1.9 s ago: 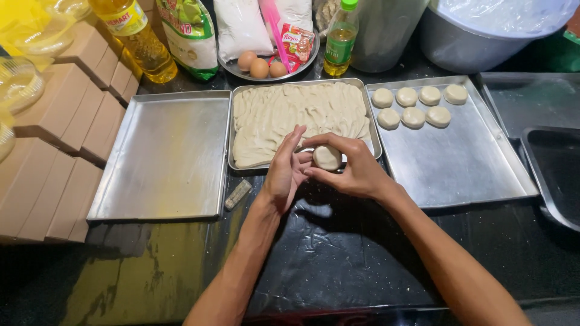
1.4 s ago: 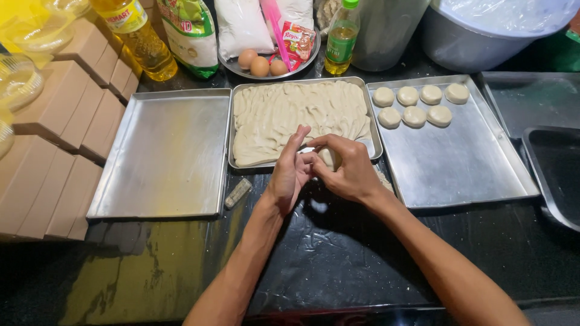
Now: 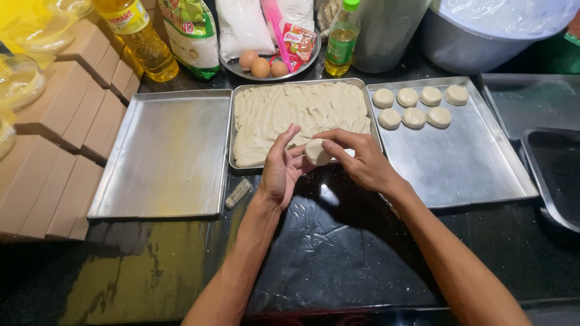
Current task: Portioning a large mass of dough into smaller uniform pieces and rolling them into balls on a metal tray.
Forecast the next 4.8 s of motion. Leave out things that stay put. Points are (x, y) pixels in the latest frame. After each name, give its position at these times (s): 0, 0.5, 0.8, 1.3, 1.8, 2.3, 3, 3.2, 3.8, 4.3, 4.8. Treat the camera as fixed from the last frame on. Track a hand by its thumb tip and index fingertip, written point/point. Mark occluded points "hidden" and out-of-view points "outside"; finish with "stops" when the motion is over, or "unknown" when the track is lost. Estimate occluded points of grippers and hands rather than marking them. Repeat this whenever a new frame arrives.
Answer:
round dough ball: (317, 151) (317, 151) (352, 135) (471, 93) (475, 92) (481, 93) (497, 95) stops
left hand: (289, 130)/(301, 126) (274, 127)/(295, 122) (297, 137)/(314, 132) (348, 147)/(365, 150) (348, 146)/(365, 151) (354, 146)/(371, 153) (355, 145)/(371, 153) (353, 146)/(370, 153) (354, 150)/(370, 156) stops
right hand: (326, 144)/(316, 138) (321, 149)/(316, 134) (363, 122)/(349, 122) (477, 80)/(471, 83) (477, 81)/(475, 83) (484, 83)/(486, 83) (522, 98)/(498, 84) (525, 97)/(501, 85) (527, 99)/(509, 81) (506, 100)/(489, 80) (491, 106)/(484, 85)

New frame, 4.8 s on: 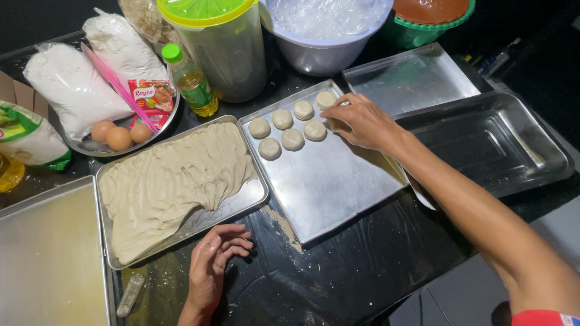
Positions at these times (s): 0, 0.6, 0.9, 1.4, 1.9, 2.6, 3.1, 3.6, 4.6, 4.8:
left hand: (216, 237)/(240, 229) (217, 237)/(240, 228) (217, 236)/(241, 229) (220, 237)/(242, 230) (223, 239)/(243, 230) (225, 239)/(244, 230) (225, 237)/(244, 229) (234, 231)/(247, 231) (162, 214)/(176, 231) (155, 214)/(173, 231)
right hand: (337, 133)/(323, 116) (344, 134)/(338, 108) (344, 134)/(340, 108) (344, 136)/(339, 107) (350, 135)/(328, 109) (339, 132)/(335, 107) (345, 130)/(348, 119) (345, 124)/(340, 117) (193, 230)/(189, 199) (187, 233)/(174, 206)

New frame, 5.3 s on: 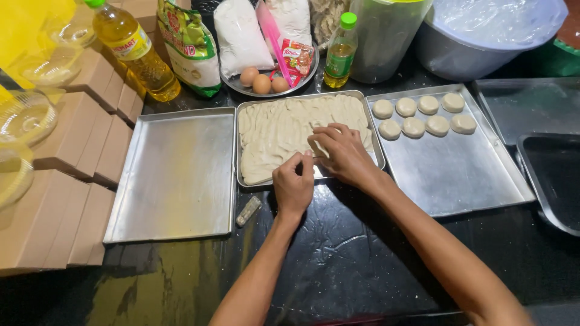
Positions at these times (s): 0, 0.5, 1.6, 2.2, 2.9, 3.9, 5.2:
left hand: (308, 151)/(306, 166) (312, 151)/(309, 165) (315, 140)/(310, 142) (318, 145)/(314, 141) (329, 152)/(326, 146) stops
right hand: (316, 161)/(312, 139) (316, 154)/(313, 143) (327, 155)/(318, 131) (326, 152)/(322, 136) (333, 150)/(334, 144) (335, 150)/(338, 145) (335, 155)/(340, 154)

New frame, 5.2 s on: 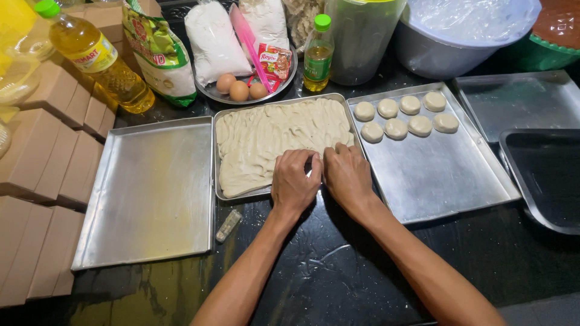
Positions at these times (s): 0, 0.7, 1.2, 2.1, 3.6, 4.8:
irregular lump of dough: hidden hidden (336, 142) (349, 136) (344, 152) (315, 150)
left hand: (317, 156)/(315, 157) (316, 155)/(315, 156) (303, 150)/(305, 141) (312, 156)/(309, 142) (308, 151)/(305, 141) (273, 134)/(295, 123)
right hand: (327, 162)/(332, 160) (332, 155)/(336, 152) (344, 131)/(332, 129) (332, 154)/(335, 150) (342, 122)/(344, 146) (303, 168)/(303, 126)

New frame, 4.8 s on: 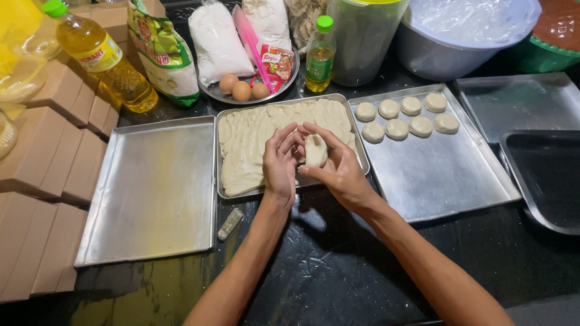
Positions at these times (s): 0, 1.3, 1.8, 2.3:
irregular lump of dough: (314, 150) (289, 159) (302, 167) (302, 162)
left hand: (274, 134)/(296, 124) (279, 127)/(298, 153) (299, 136)/(311, 167) (294, 136)/(311, 157)
right hand: (303, 168)/(303, 126) (318, 146)/(312, 132) (326, 158)/(319, 150) (324, 159)/(322, 155)

